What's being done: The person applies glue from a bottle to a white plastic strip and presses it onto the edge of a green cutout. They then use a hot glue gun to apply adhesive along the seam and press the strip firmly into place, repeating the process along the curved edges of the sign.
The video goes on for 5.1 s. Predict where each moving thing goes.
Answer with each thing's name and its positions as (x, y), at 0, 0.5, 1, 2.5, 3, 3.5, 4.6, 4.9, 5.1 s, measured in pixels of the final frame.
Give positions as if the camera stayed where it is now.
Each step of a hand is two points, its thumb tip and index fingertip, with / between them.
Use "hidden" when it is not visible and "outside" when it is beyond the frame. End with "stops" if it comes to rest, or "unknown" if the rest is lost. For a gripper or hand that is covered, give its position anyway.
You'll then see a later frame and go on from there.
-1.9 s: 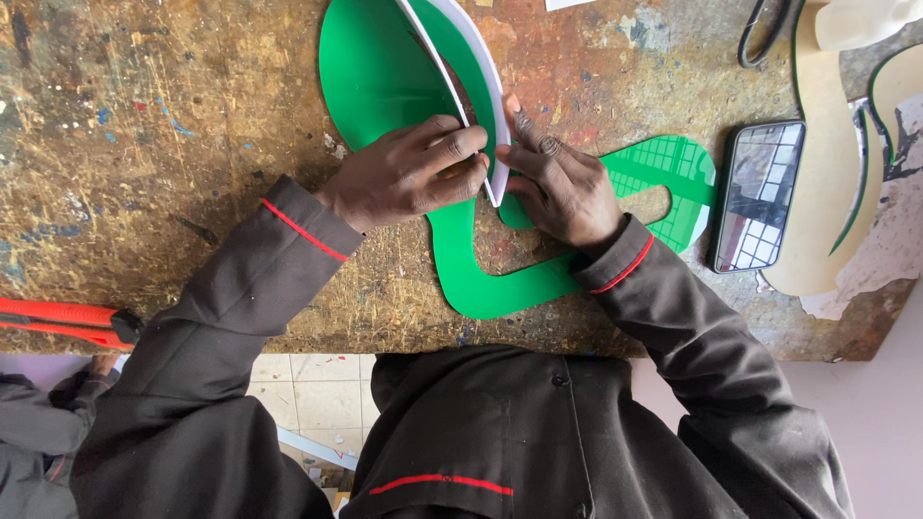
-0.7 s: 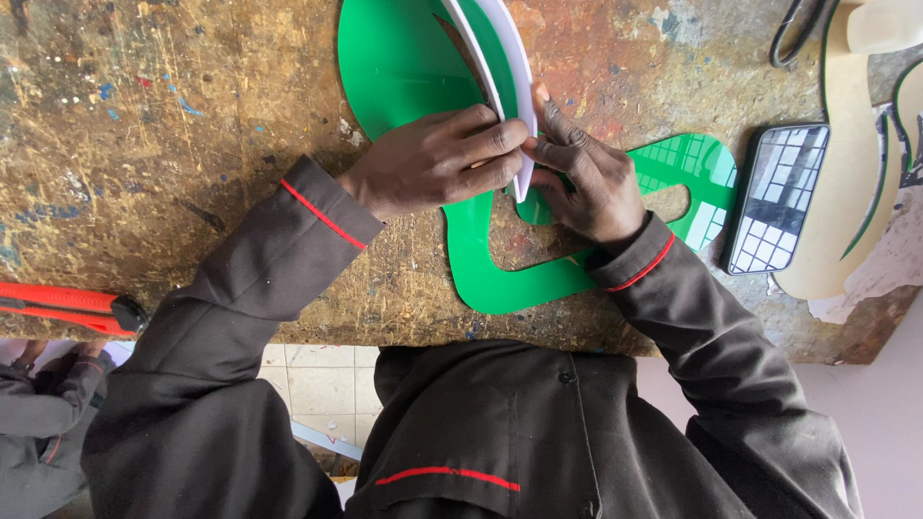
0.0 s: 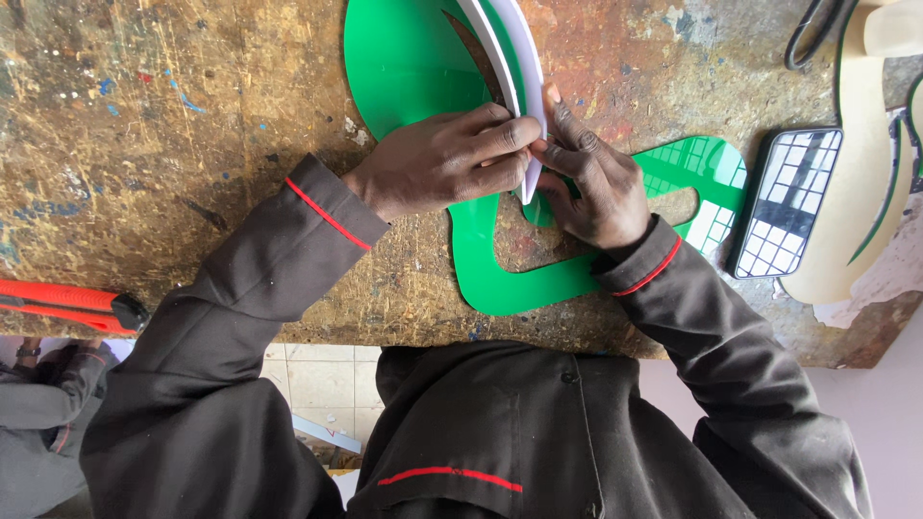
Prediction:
long white plastic strip: (498, 58) (496, 50) (497, 42) (492, 39) (501, 45) (505, 49) (500, 49) stops
left hand: (517, 148)/(524, 156) (518, 146)/(514, 167) (517, 139)/(516, 168) (516, 152)/(527, 162) (515, 143)/(535, 160) (522, 145)/(542, 160) (525, 152)/(530, 161) (522, 152)/(528, 163) (525, 162)/(536, 161)
right hand: (537, 170)/(535, 146) (533, 175)/(540, 142) (530, 170)/(537, 137) (543, 168)/(537, 148) (541, 166)/(546, 148) (536, 170)/(550, 150) (536, 167)/(547, 150) (540, 164)/(544, 151) (540, 163)/(554, 149)

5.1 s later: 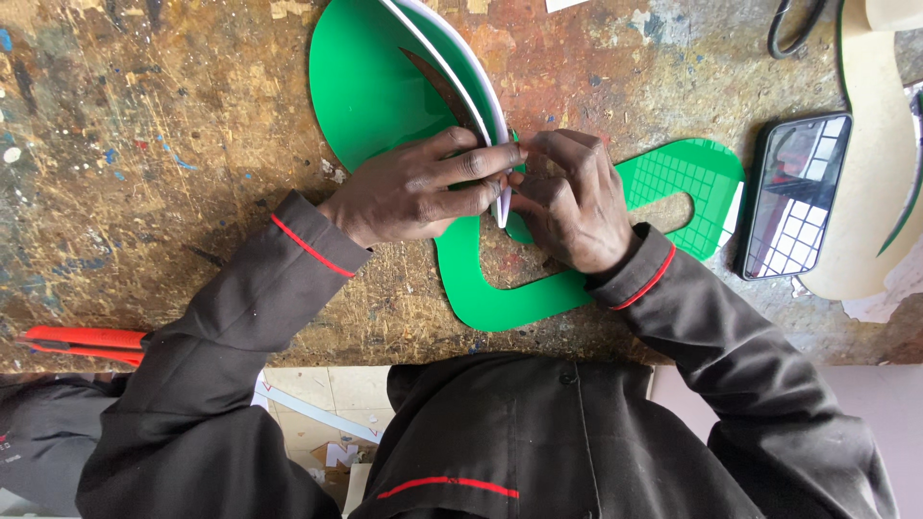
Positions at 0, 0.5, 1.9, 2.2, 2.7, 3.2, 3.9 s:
translucent white glue bottle: (897, 13) (897, 13) (815, 196) (643, 204) (560, 190) (532, 199) (529, 191)
long white plastic strip: (451, 76) (451, 74) (421, 44) (421, 38) (426, 41) (435, 53) (433, 60)
left hand: (493, 189)/(501, 188) (502, 211)/(501, 189) (503, 223)/(499, 197) (503, 209)/(486, 199) (503, 209)/(491, 193) (506, 221)/(492, 189) (509, 221)/(504, 163)
right hand: (509, 188)/(519, 175) (507, 192)/(513, 174) (792, 231)/(836, 178) (610, 235)/(638, 177) (523, 192)/(539, 142) (504, 204)/(505, 175) (491, 197)/(500, 170)

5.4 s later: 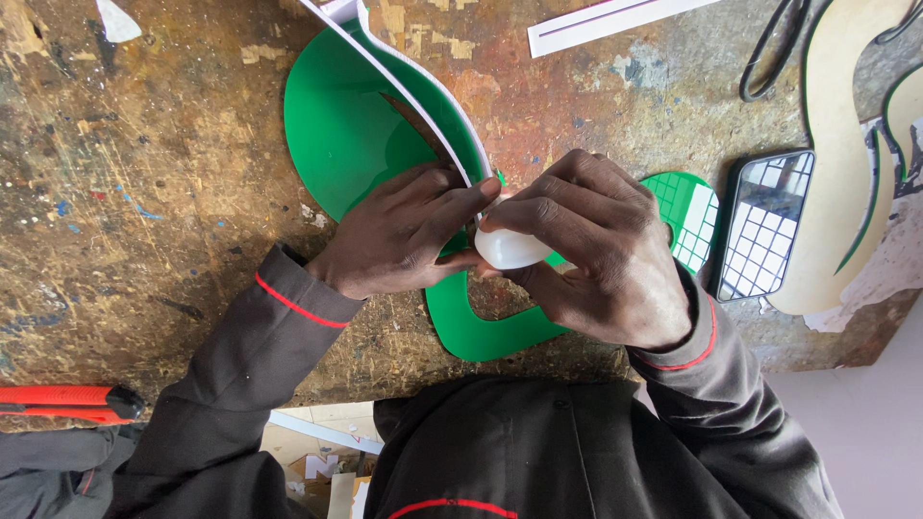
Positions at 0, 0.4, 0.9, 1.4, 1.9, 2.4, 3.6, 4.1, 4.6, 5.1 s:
translucent white glue bottle: (512, 244) (578, 240) (685, 168) (636, 92) stops
long white plastic strip: (412, 104) (418, 107) (417, 102) (420, 98) (413, 112) (418, 103) (432, 107) (425, 110) stops
left hand: (497, 263)/(494, 187) (495, 263)/(496, 191) (495, 259)/(491, 199) (493, 258)/(496, 201) (496, 273)/(502, 203) (497, 262)/(499, 199) (466, 230)/(504, 221) (476, 222)/(491, 221) (480, 230)/(494, 218) (468, 202)/(485, 206)
right hand: (498, 245)/(486, 225) (543, 284)/(554, 216) (657, 193)/(703, 135) (628, 127)/(732, 67) (545, 238)/(550, 230) (497, 258)/(520, 237) (494, 259)/(511, 242) (491, 262)/(509, 245) stops

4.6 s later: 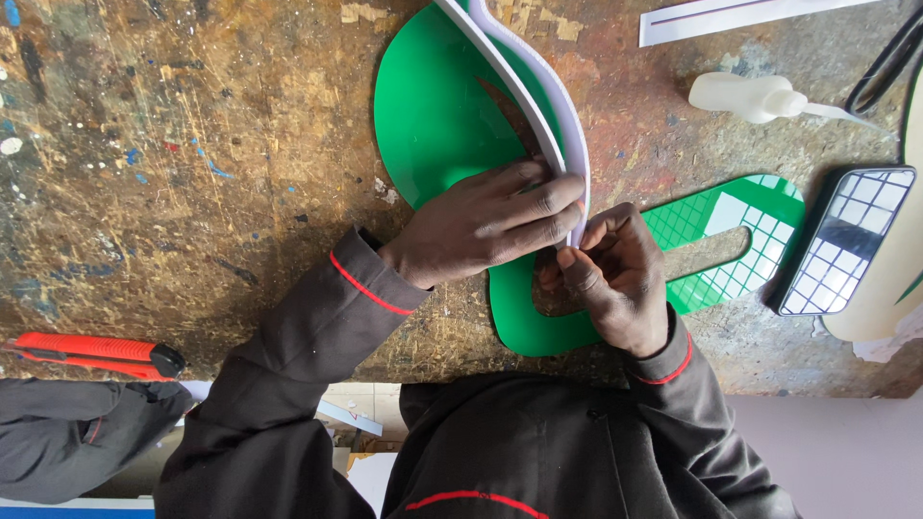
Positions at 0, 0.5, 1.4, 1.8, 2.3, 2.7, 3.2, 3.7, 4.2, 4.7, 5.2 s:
left hand: (567, 224)/(584, 214) (562, 194)/(580, 201) (567, 194)/(568, 208) (570, 194)/(568, 211) (567, 198)/(577, 208) (560, 200)/(589, 205) (575, 233)/(592, 205) (582, 240)/(587, 205) (587, 241)/(591, 204) (563, 215)/(583, 211) (547, 203)/(586, 213)
right hand: (563, 254)/(579, 241) (564, 252)/(578, 243) (563, 252)/(578, 248) (560, 257)/(577, 255) (564, 254)/(581, 253) (562, 256)/(578, 256) (562, 254)/(578, 256) (563, 260)/(583, 263) stops

